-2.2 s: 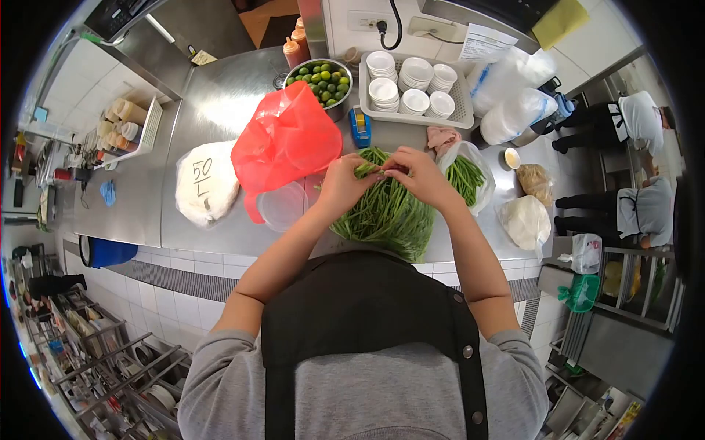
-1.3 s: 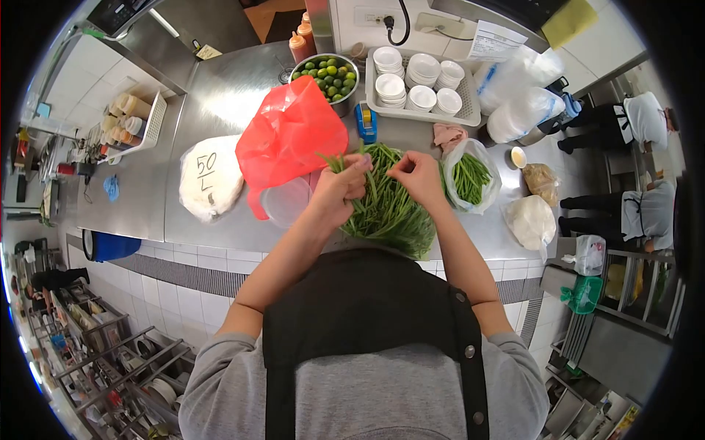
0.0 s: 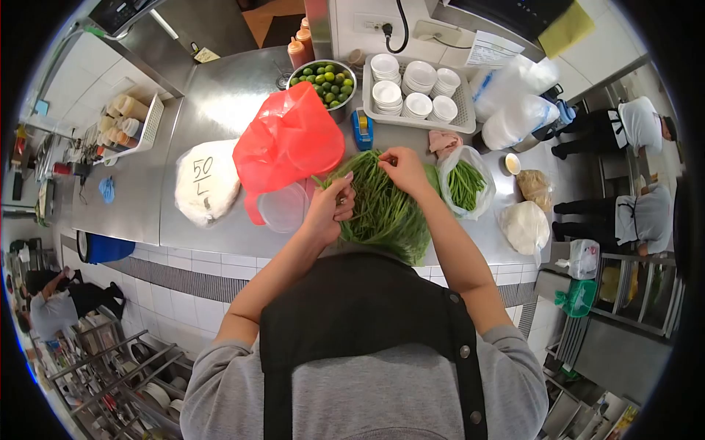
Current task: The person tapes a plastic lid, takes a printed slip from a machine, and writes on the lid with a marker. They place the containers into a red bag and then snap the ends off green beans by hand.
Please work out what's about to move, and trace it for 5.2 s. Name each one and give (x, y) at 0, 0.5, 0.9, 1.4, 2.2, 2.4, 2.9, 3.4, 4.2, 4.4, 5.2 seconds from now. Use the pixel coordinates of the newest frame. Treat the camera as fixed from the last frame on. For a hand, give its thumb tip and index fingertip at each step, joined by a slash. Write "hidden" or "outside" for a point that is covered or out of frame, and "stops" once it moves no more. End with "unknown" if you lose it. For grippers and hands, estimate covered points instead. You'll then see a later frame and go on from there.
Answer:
bunch of green beans: (334, 196) (345, 171) (345, 180) (299, 168) (338, 179) (347, 174) (356, 166) (321, 163) (329, 191) (341, 190) (324, 176)
left hand: (348, 176)/(348, 187) (372, 165)/(371, 159) (369, 175)/(368, 171) (308, 133)/(313, 133) (356, 171)/(353, 174) (367, 177)/(362, 168) (378, 165)/(377, 161) (345, 141)/(348, 137) (335, 168)/(341, 169) (359, 198)/(356, 194) (333, 145)/(345, 145)
right hand: (380, 165)/(382, 158) (379, 167)/(382, 160) (386, 163)/(383, 167) (353, 196)/(359, 181) (364, 161)/(374, 164) (366, 155)/(371, 159) (387, 146)/(395, 150) (372, 199)/(373, 189) (374, 211)/(370, 204) (380, 207)/(379, 203) (368, 202)/(367, 198)

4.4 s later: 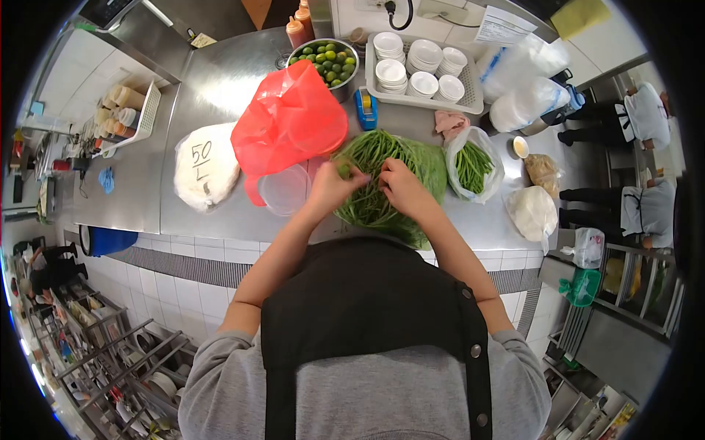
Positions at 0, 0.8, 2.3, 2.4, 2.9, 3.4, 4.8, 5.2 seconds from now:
bunch of green beans: (344, 170) (325, 156) (336, 160) (336, 159) (332, 163) (297, 150) (330, 175) (358, 149)
left hand: (363, 179)/(360, 175) (335, 124)/(347, 124) (367, 153)/(368, 150) (369, 155)/(370, 153) (362, 165)/(363, 165) (323, 129)/(326, 125) (350, 161)/(362, 163) (382, 149)/(380, 142)
right hand: (385, 188)/(384, 184) (372, 183)/(372, 179) (368, 173)/(369, 168) (372, 163)/(374, 158) (363, 152)/(364, 151) (364, 179)/(362, 181) (380, 135)/(383, 135) (394, 142)/(396, 140)

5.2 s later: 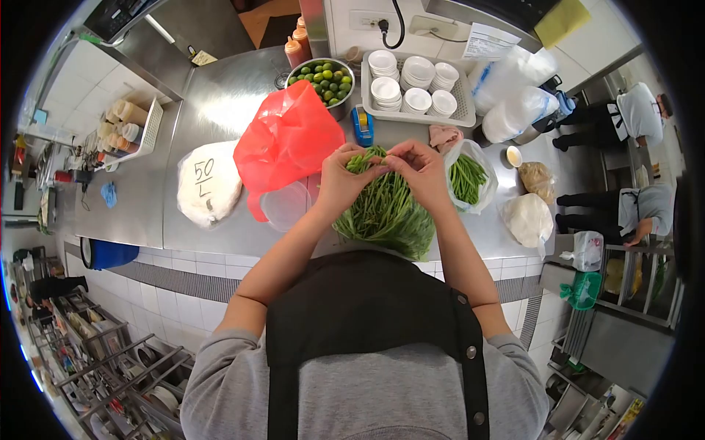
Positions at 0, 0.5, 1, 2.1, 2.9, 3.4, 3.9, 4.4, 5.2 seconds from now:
bunch of green beans: (356, 166) (348, 174) (315, 164) (335, 193) (352, 174) (320, 167) (326, 187) (339, 182) (320, 157)
left hand: (379, 165)/(376, 159) (371, 171)/(368, 163) (333, 142)/(337, 138) (353, 176)/(355, 188) (380, 176)/(378, 172) (337, 147)/(336, 143) (330, 163)/(335, 181) (361, 174)/(365, 173) (347, 145)/(345, 144)
right hand: (389, 158)/(391, 157) (400, 168)/(398, 169) (361, 182)/(367, 180) (391, 167)/(391, 165) (385, 156)/(391, 153) (366, 179)/(368, 177) (387, 171)/(394, 171) (379, 174)/(385, 175) (380, 189)/(377, 181)

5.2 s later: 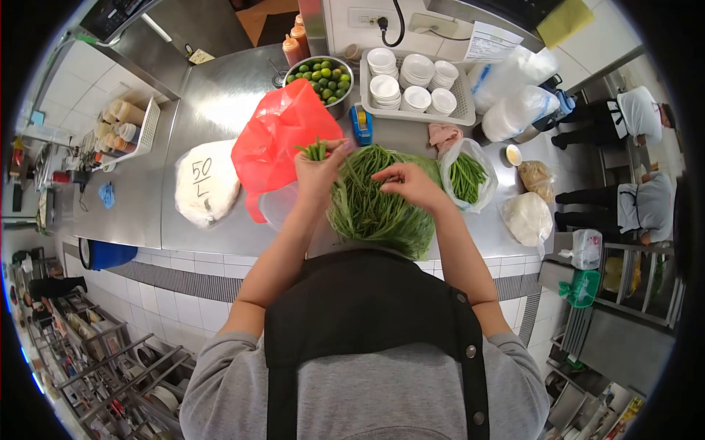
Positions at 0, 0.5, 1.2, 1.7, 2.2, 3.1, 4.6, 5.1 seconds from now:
bunch of green beans: (318, 156) (316, 163) (347, 182) (353, 175) (315, 163) (347, 191) (310, 161) (318, 163)
left hand: (347, 145)/(344, 143) (341, 145)/(340, 142) (374, 173)/(373, 176) (379, 176)/(376, 173) (338, 143)/(336, 139) (372, 188)/(372, 189) (333, 145)/(334, 143) (337, 146)/(341, 146)
right hand: (380, 189)/(376, 181) (367, 174)/(374, 174) (387, 174)/(392, 173) (392, 160)/(401, 158) (358, 190)/(362, 187) (396, 204)/(396, 201) (378, 176)/(378, 173) (376, 201)/(386, 199)

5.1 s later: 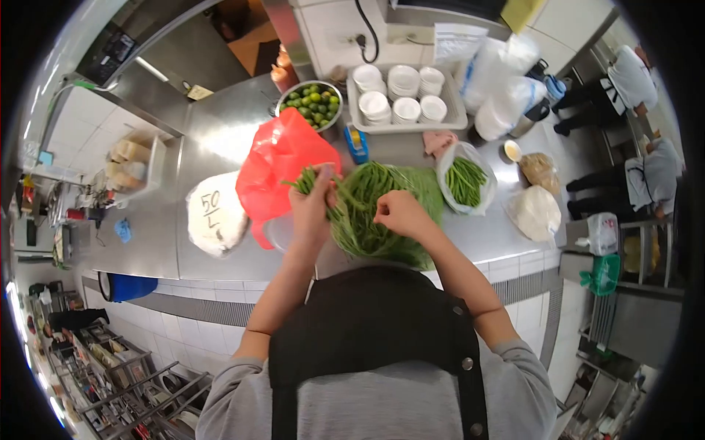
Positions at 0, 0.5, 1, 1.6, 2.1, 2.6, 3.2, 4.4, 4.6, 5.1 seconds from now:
bunch of green beans: (311, 187) (348, 239) (343, 191) (333, 183) (318, 181) (318, 183) (317, 200) (333, 200) (311, 194) (310, 201)
left hand: (326, 170)/(331, 168) (367, 228)/(364, 231) (365, 190)/(360, 181) (351, 169)/(354, 165) (333, 164)/(338, 160) (325, 160)/(329, 156) (312, 173)/(320, 167) (354, 194)/(355, 193) (325, 178)/(326, 175) (329, 183)/(328, 179)
right hand: (375, 217)/(384, 214) (389, 179)/(391, 177) (388, 181)/(394, 176) (376, 187)/(373, 181) (378, 197)/(375, 197) (369, 197)/(371, 198) (366, 210)/(378, 204) (377, 187)/(384, 187) (348, 214)/(344, 213) (357, 203)/(367, 206)

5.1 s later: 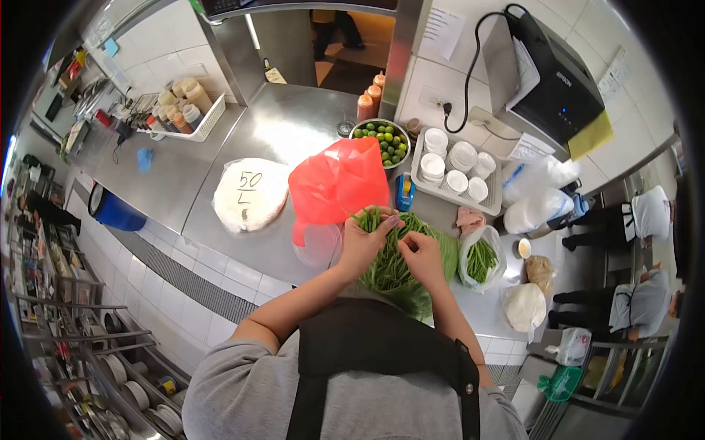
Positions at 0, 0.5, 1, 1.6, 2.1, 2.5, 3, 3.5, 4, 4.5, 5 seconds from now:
bunch of green beans: (370, 224) (371, 261) (381, 262) (385, 228) (393, 220) (392, 221) (373, 213) (371, 218) (383, 237) (397, 239) (370, 211)
left hand: (394, 216)/(393, 213) (384, 252)/(389, 254) (400, 265)/(397, 270) (405, 234)/(405, 232) (414, 227)/(411, 224) (412, 225)/(410, 221) (394, 210)/(393, 208) (394, 214)/(393, 212) (402, 225)/(399, 232) (415, 246)/(414, 244) (394, 203)/(394, 204)
right hand: (399, 243)/(405, 248) (437, 234)/(435, 232) (430, 239)/(425, 238) (428, 233)/(427, 230) (432, 228)/(432, 219) (435, 235)/(434, 241) (406, 249)/(406, 249) (434, 224)/(433, 226) (425, 254)/(428, 253) (430, 233)/(430, 236) (405, 245)/(405, 246)

